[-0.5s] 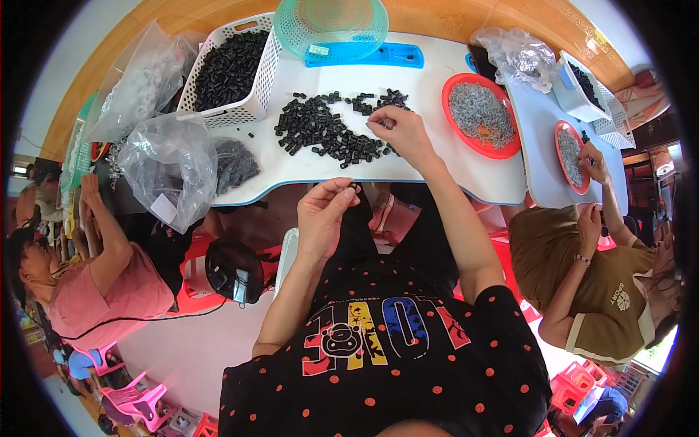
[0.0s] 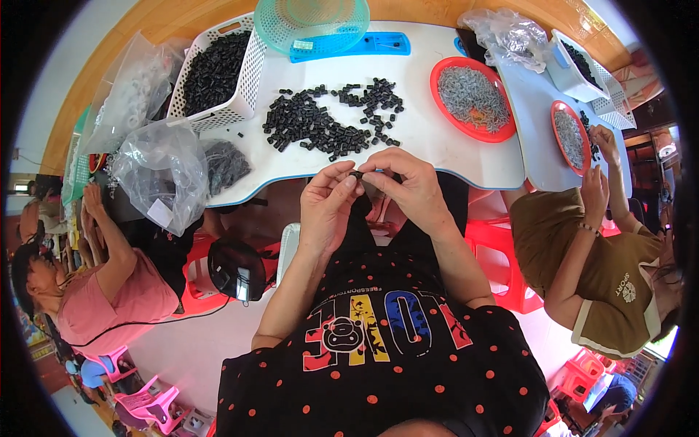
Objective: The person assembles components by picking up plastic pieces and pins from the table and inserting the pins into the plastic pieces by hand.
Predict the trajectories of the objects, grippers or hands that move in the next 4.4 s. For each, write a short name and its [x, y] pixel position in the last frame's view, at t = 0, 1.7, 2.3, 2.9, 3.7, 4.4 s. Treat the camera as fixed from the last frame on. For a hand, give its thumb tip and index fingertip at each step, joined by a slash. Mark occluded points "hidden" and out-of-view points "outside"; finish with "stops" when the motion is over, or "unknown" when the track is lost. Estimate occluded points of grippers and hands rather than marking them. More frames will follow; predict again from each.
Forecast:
left hand: [346, 192]/[348, 177] [349, 195]/[352, 182] [348, 203]/[350, 194] [348, 202]/[352, 184] [316, 100]/[312, 83] [301, 140]/[300, 126]
right hand: [365, 192]/[360, 183] [363, 206]/[364, 190] [362, 206]/[363, 198] [353, 212]/[345, 201] [422, 220]/[419, 207] [421, 215]/[417, 204]

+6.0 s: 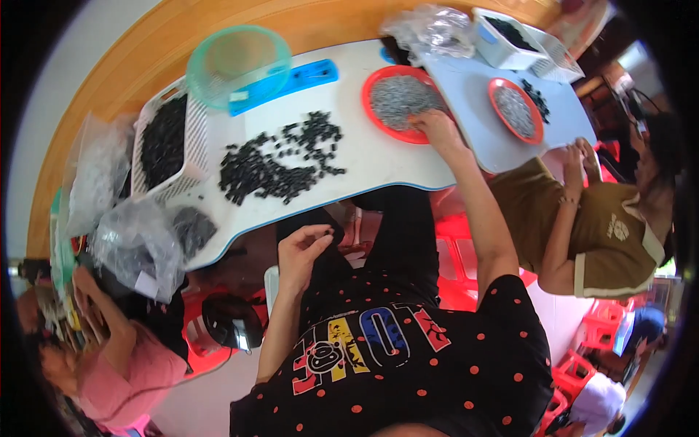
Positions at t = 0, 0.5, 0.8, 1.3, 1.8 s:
small black plastic piece: [330, 232] [335, 229] [332, 238] [319, 236] [304, 239]
left hand: [324, 253]/[323, 241] [337, 249]/[333, 234] [335, 256]/[330, 242] [325, 252]/[318, 241] [310, 256]/[303, 246]
right hand: [417, 121]/[414, 116] [376, 202]/[372, 195] [342, 251]/[338, 243] [330, 252]/[320, 237] [317, 154]/[317, 151]

